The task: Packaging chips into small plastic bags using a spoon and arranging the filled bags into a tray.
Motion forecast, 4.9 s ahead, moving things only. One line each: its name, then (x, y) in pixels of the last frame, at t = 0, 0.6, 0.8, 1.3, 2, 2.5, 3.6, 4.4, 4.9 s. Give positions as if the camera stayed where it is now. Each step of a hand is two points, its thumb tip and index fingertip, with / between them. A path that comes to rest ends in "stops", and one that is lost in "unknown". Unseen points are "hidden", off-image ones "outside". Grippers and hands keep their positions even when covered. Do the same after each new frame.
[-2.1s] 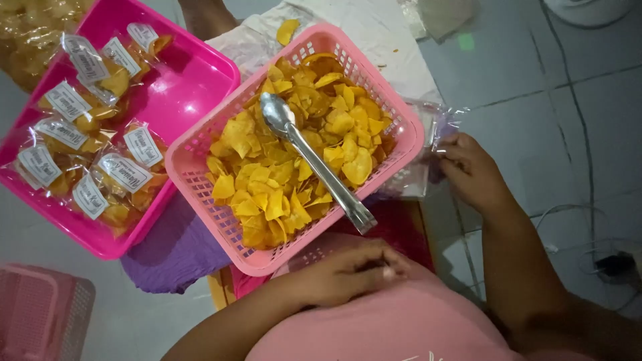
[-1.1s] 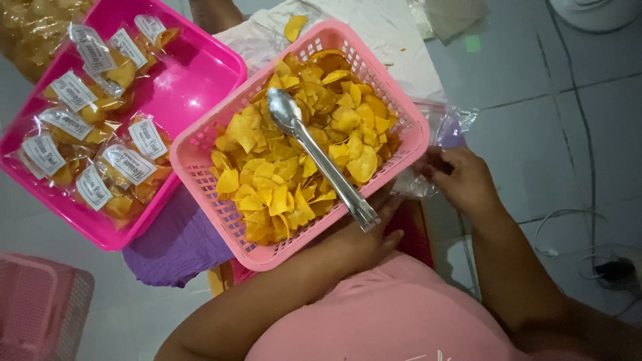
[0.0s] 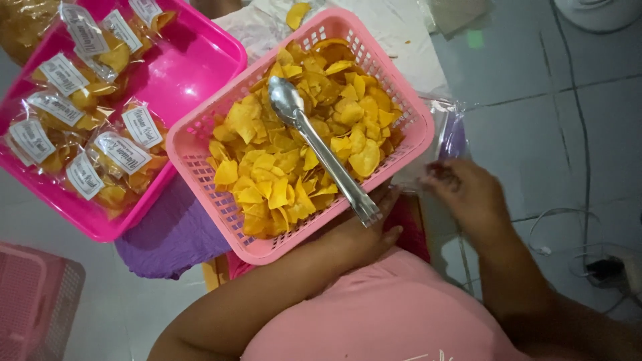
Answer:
small clear plastic bag: (433, 145) (438, 138) (458, 146) (420, 189) (285, 228) (275, 224) (275, 227) (228, 198) (224, 228)
left hand: (400, 230)/(397, 186) (398, 231)/(395, 183) (405, 250)/(418, 200) (313, 250)/(299, 187) (225, 215)/(245, 210) (268, 224)/(261, 228) (249, 251)/(258, 233) (146, 289)/(162, 192) (181, 208)/(193, 168)
right hand: (426, 180)/(427, 168) (449, 162)/(458, 162) (504, 148)/(498, 138) (443, 180)/(455, 176) (319, 226)/(326, 236) (291, 260)/(270, 229) (302, 241)/(294, 229) (313, 221)/(280, 173) (279, 247)/(247, 229)

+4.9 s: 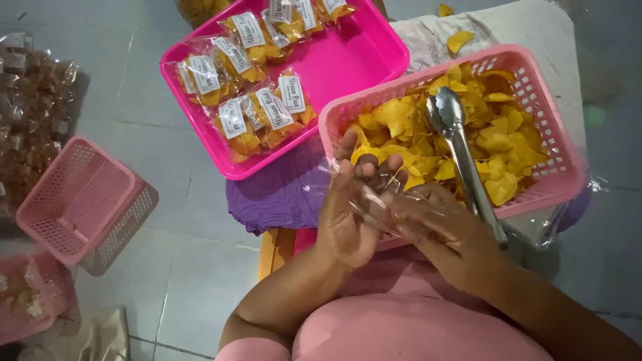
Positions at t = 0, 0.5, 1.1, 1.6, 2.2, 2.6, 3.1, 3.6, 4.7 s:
metal tongs: (465, 166) (465, 166) (546, 191) (581, 186) (554, 209) (553, 189) (544, 175) (541, 177) (559, 191)
small clear plastic bag: (366, 196) (327, 184) (320, 183) (322, 182) (324, 183) (323, 184) (323, 184) (324, 184) (326, 176)
left hand: (346, 165)/(354, 136) (290, 155)/(310, 154) (279, 155)/(293, 149) (283, 154)/(296, 148) (286, 155)/(300, 149) (287, 155)/(300, 151) (287, 156)/(301, 150) (288, 157)/(300, 151) (286, 146)/(302, 141)
right hand: (404, 230)/(386, 204) (447, 247)/(442, 214) (617, 236)/(619, 222) outside (641, 220)/(635, 208) (628, 201)/(629, 196) (637, 181)/(623, 171) (627, 185)/(617, 185) outside

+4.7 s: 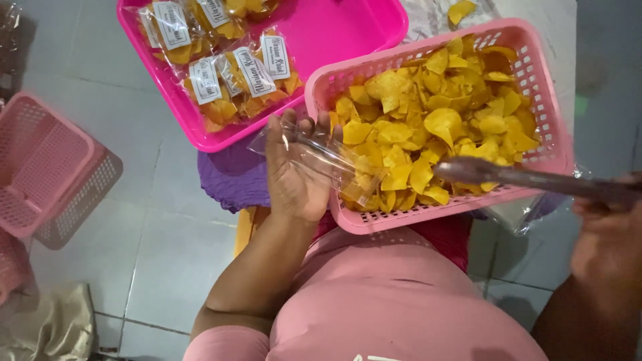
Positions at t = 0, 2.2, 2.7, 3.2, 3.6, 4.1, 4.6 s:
metal tongs: (547, 183) (477, 180) (466, 199) (514, 217) (484, 219) (521, 180) (518, 165)
small clear plastic bag: (316, 158) (340, 151) (341, 154) (310, 147) (314, 150) (314, 152) (331, 152)
small yellow chip: hidden (351, 144) (332, 140) (289, 134) (292, 136) (296, 137) (318, 139)
left hand: (271, 122)/(290, 117) (297, 119)/(317, 103) (297, 118)/(316, 107) (259, 120)/(275, 102) (262, 122)/(278, 103) (267, 122)/(283, 107) (287, 125)/(306, 104)
right hand: (632, 218)/(629, 187) (534, 198)/(548, 182) (533, 241)/(560, 227) (547, 262)/(575, 250) (485, 250)/(510, 245) (572, 207)/(568, 202) (609, 181)/(603, 155)

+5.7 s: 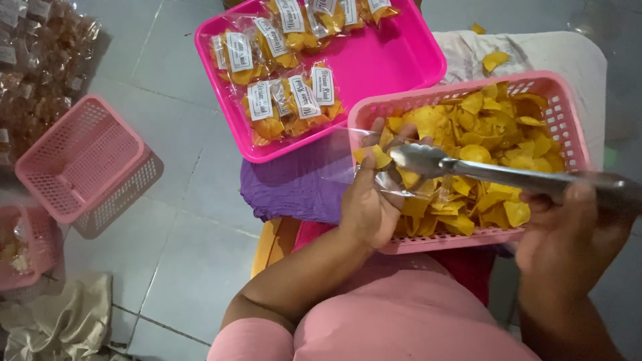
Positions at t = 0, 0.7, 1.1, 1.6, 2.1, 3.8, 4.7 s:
metal tongs: (517, 178) (549, 203) (558, 184) (542, 147) (548, 118) (572, 142) (563, 164)
small clear plastic bag: (379, 165) (369, 154) (343, 153) (337, 153) (338, 154) (347, 155) (367, 155)
small yellow chip: (370, 156) (338, 143) (314, 142) (309, 144) (310, 144) (318, 144) (336, 144)
small yellow chip: (406, 172) (363, 143) (339, 141) (333, 144) (334, 145) (344, 147) (363, 150)
left hand: (370, 148)/(382, 123) (342, 139)/(373, 122) (315, 136)/(334, 111) (309, 139)/(323, 114) (313, 138)/(325, 113) (315, 137)/(337, 120) (339, 139)/(369, 120)
right hand: (571, 185)/(591, 184) outside/(639, 252) (620, 207)/outside (607, 155)/(620, 145) (612, 114)/(617, 112) outside (638, 235)/(639, 189)

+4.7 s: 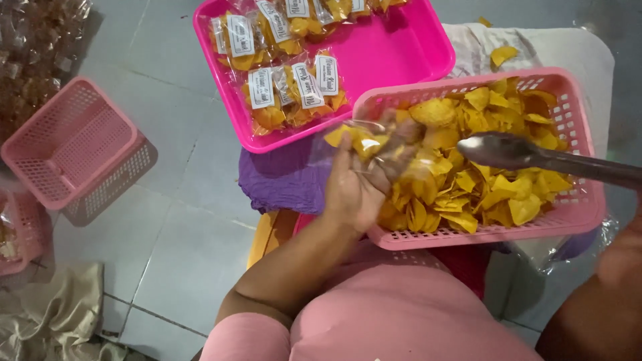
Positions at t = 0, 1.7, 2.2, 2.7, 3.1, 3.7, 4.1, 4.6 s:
metal tongs: (567, 163) hidden (559, 158) (545, 169) (541, 189) (543, 202) (551, 206) (552, 203)
small clear plastic bag: (371, 148) (367, 152) (372, 150) (375, 148) (384, 146) (399, 149) (406, 147) (405, 146)
small yellow chip: (340, 135) (333, 137) (341, 142) (347, 135) (358, 133) (368, 135) (370, 134) (365, 136)
small yellow chip: (367, 143) (358, 143) (369, 147) (376, 142) (387, 140) (396, 142) (394, 138) (393, 134)
large yellow chip: hidden hidden (443, 142) (431, 150) (436, 150) (437, 148) (445, 150) (450, 148)
left hand: (343, 130)/(375, 112) (337, 135)/(361, 112) (348, 140)/(375, 107) (358, 132)/(386, 106) (370, 132)/(390, 103) (388, 134)/(403, 108) (391, 130)/(409, 115) (390, 135)/(423, 135)

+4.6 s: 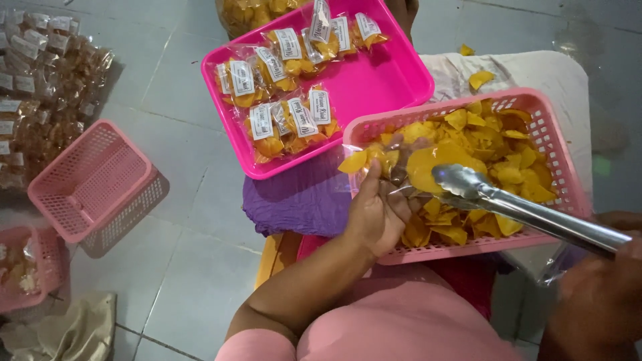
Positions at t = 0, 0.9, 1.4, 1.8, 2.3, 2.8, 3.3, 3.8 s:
metal tongs: (537, 215) (528, 205) (574, 208) (472, 188) (474, 197) stops
small clear plastic bag: (391, 168) (387, 170) (388, 161) (402, 170) (425, 194) (492, 173) (459, 181) (454, 184)
small yellow chip: (354, 161) (352, 167) (345, 167) (359, 165) (375, 177) (381, 180) (389, 183) (390, 184)
large yellow chip: (437, 167) (420, 162) (411, 159) (431, 171) (461, 204) (541, 179) (492, 183) (477, 184)
left hand: (376, 159)/(407, 157) (413, 173)/(424, 161) (387, 160)/(423, 154) (404, 170)/(429, 169) (441, 197)/(456, 201) (410, 203)/(393, 168) (414, 191)/(424, 173) (415, 196)/(422, 183)
right hand: (635, 246)/(596, 248) (603, 219)/(625, 219) (592, 242)/(592, 249) (472, 256)/(458, 241) (462, 222)/(464, 206) (529, 181)/(535, 185) (509, 191)/(541, 165) (510, 189)/(535, 176)

